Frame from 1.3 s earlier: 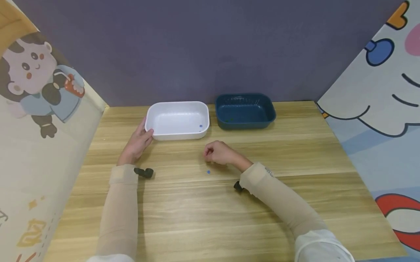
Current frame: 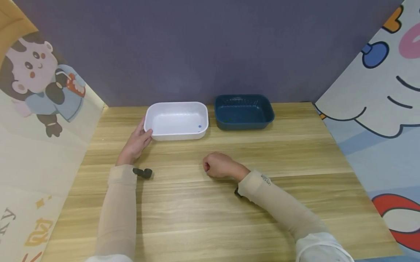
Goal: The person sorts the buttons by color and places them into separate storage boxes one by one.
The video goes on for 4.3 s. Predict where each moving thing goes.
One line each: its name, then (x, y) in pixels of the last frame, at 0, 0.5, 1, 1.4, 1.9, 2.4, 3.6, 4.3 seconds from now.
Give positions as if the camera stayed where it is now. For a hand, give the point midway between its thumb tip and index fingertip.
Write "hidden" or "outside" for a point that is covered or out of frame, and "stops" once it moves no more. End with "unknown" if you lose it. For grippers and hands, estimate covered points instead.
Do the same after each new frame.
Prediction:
small blue button: hidden hidden (201, 160) (199, 158) (199, 154) (200, 142) (201, 133) (201, 129)
right hand: (212, 173) (205, 169) (201, 163) (201, 159) (200, 154) (201, 142) (203, 132) (203, 128)

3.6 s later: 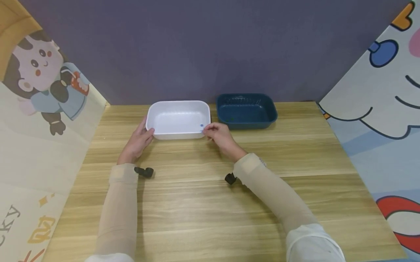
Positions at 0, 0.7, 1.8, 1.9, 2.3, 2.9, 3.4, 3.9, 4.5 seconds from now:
white plastic storage box: (178, 119) (178, 119) (178, 119) (180, 119) (182, 118) (184, 116) stops
left hand: (150, 121) (150, 121) (152, 121) (152, 121) (155, 120) (158, 118) stops
right hand: (205, 131) (205, 127) (206, 130) (206, 130) (209, 128) (211, 125) stops

